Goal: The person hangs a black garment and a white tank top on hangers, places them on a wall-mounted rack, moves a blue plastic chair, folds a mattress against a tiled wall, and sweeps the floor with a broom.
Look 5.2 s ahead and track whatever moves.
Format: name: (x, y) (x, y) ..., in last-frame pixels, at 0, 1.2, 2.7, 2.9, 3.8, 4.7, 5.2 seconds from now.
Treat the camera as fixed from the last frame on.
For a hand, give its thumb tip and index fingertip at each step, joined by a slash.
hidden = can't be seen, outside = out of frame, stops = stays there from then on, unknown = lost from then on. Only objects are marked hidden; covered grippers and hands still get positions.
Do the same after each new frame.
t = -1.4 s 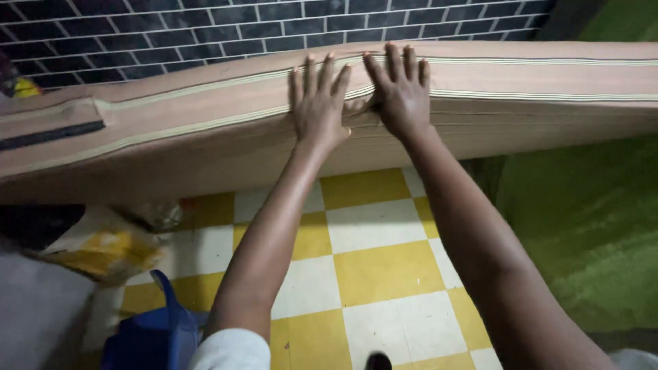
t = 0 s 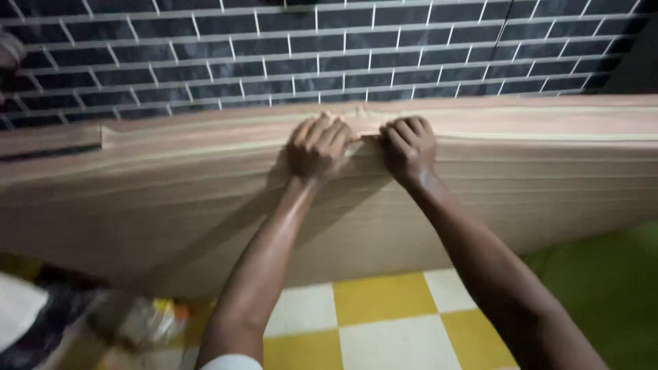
pinkish-tan striped mattress: (329, 195) (367, 112) (357, 116) (358, 121) (354, 130) (305, 150) (305, 150)
left hand: (360, 139)/(344, 132) (353, 59)/(348, 65) (343, 65)/(330, 49) (345, 60)/(331, 50) (373, 85)/(362, 57) (394, 112)/(391, 80) (427, 140)/(416, 92)
right hand: (379, 137)/(381, 130) (379, 61)/(384, 63) (348, 74)/(363, 50) (349, 75)/(364, 50) (375, 88)/(394, 53) (410, 107)/(433, 71) (439, 128)/(471, 88)

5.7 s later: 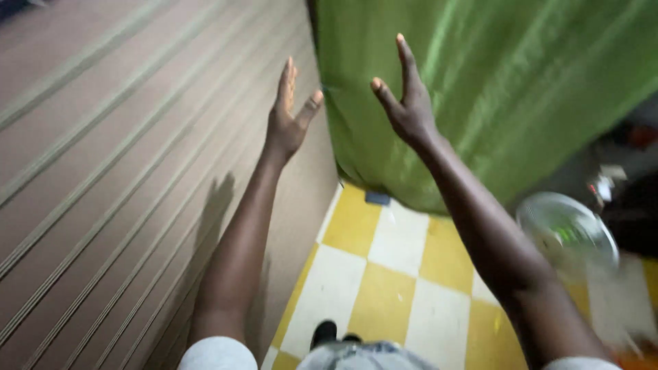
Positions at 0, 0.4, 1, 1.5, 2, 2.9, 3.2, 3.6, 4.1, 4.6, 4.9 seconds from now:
left hand: (320, 96)/(286, 59) (377, 146)/(356, 112) (440, 232)/(429, 200) (504, 290)/(504, 256) outside/(605, 361) outside outside outside outside outside outside
right hand: (374, 84)/(404, 37) (445, 152)/(479, 117) (500, 262)/(541, 245) (551, 338)/(595, 340) outside outside outside outside outside outside outside

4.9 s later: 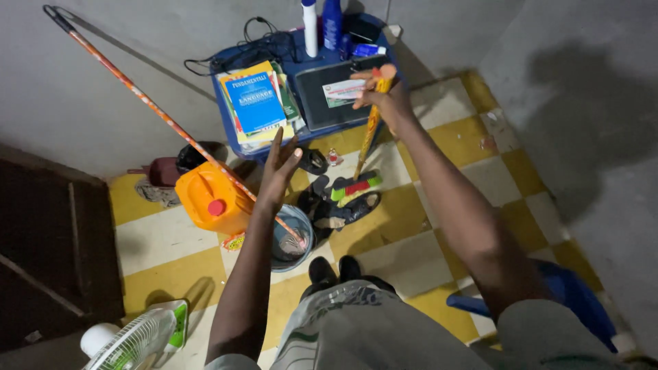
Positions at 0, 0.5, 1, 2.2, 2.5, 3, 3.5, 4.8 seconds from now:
yellow-handled broom with green and red bristles: (371, 128) (362, 130) (388, 135) (414, 146) (430, 124) (448, 125) (451, 97) (428, 75)
left hand: (298, 152)/(280, 129) (328, 151)/(307, 126) (344, 162)/(331, 133) (387, 165)/(386, 156) (392, 156)/(391, 148) (388, 151)/(389, 144) (395, 121)/(394, 114) (402, 117)/(402, 114)
right hand: (358, 95)/(361, 85) (344, 106)/(355, 112) (360, 92)/(374, 110) (390, 75)/(402, 96) (396, 70)/(412, 87) (402, 77)/(416, 92) (403, 75)/(413, 75) (401, 104)/(412, 101)

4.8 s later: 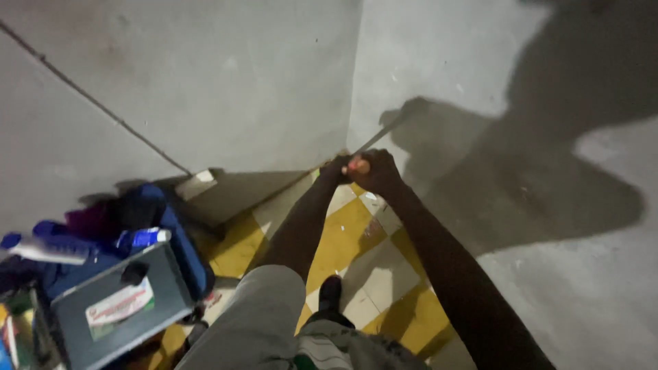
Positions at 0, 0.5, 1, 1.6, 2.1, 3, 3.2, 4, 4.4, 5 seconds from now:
yellow-handled broom with green and red bristles: (347, 168) (328, 160) (333, 170) (323, 174) (334, 177) (336, 171) (334, 170) (305, 187) (318, 179) (341, 196)
left hand: (357, 170)/(356, 165) (336, 158)/(336, 148) (319, 163)/(320, 148) (328, 145)/(321, 142) (337, 142)/(332, 156) (349, 166)/(340, 174) (344, 165)/(334, 172) (326, 137)/(317, 148) (327, 151)/(308, 165) (338, 185)/(333, 184)
right hand: (345, 173)/(356, 164) (313, 151)/(322, 140) (319, 156)/(323, 142) (318, 170)/(320, 153) (321, 181)/(331, 170) (329, 167)/(322, 161) (330, 173)/(326, 165) (295, 194)/(293, 178) (309, 183)/(314, 172) (334, 197)/(333, 186)

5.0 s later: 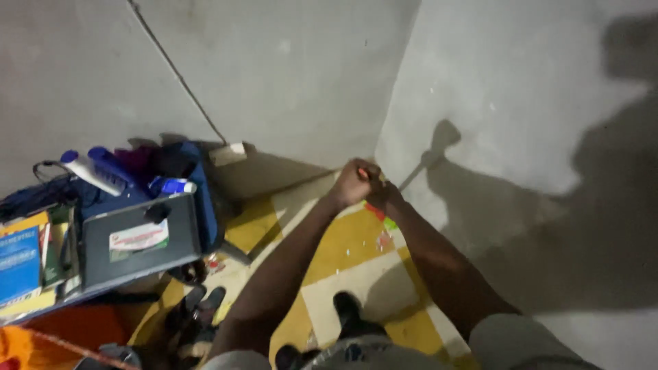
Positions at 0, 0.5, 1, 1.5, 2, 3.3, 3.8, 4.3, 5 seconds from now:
yellow-handled broom with green and red bristles: (372, 192) (344, 189) (358, 186) (380, 203) (362, 187) (395, 159) (404, 146) (382, 163) (376, 155)
small red and white wrapper: (385, 242) (385, 242) (385, 242) (385, 242) (364, 241) (351, 330) stops
left hand: (375, 179)/(371, 177) (369, 162)/(358, 164) (391, 156)/(373, 159) (390, 203)/(386, 204) (372, 167)/(362, 170) (444, 156)/(424, 161) (433, 157)/(431, 154) (412, 157)/(411, 155) (426, 116)/(399, 126)
right hand: (363, 193)/(365, 182) (339, 193)/(339, 182) (347, 175)/(351, 156) (375, 201)/(375, 192) (354, 190)/(358, 174) (405, 142)/(389, 140) (405, 141)/(400, 138) (366, 164)/(379, 141) (365, 150)/(372, 144)

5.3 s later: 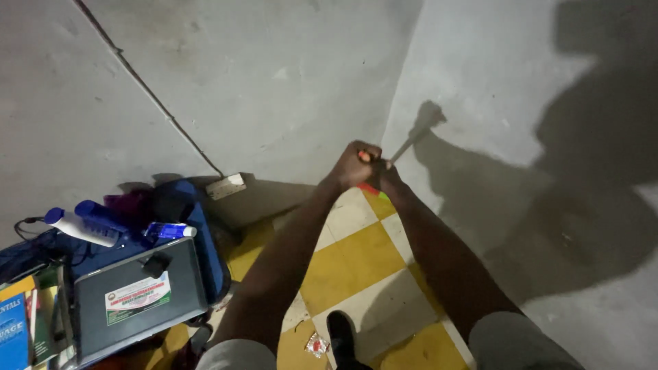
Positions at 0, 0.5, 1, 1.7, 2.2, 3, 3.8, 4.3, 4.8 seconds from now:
yellow-handled broom with green and red bristles: (370, 173) (354, 185) (348, 193) (344, 195) (372, 194) (371, 197) (372, 201) (390, 200) (383, 205)
left hand: (388, 165)/(367, 168) (360, 173)/(340, 171) (351, 180)/(348, 180) (366, 158)/(355, 166) (388, 195)/(373, 199) (384, 178)/(374, 181) (400, 172)/(386, 176) (403, 202)/(387, 200) (392, 197)/(379, 198)
right hand: (358, 185)/(363, 179) (347, 186)/(350, 184) (344, 196)/(340, 189) (334, 185)/(329, 173) (364, 194)/(357, 183) (366, 203)/(363, 187) (360, 192)/(356, 175) (377, 201)/(377, 189) (374, 211)/(375, 197)

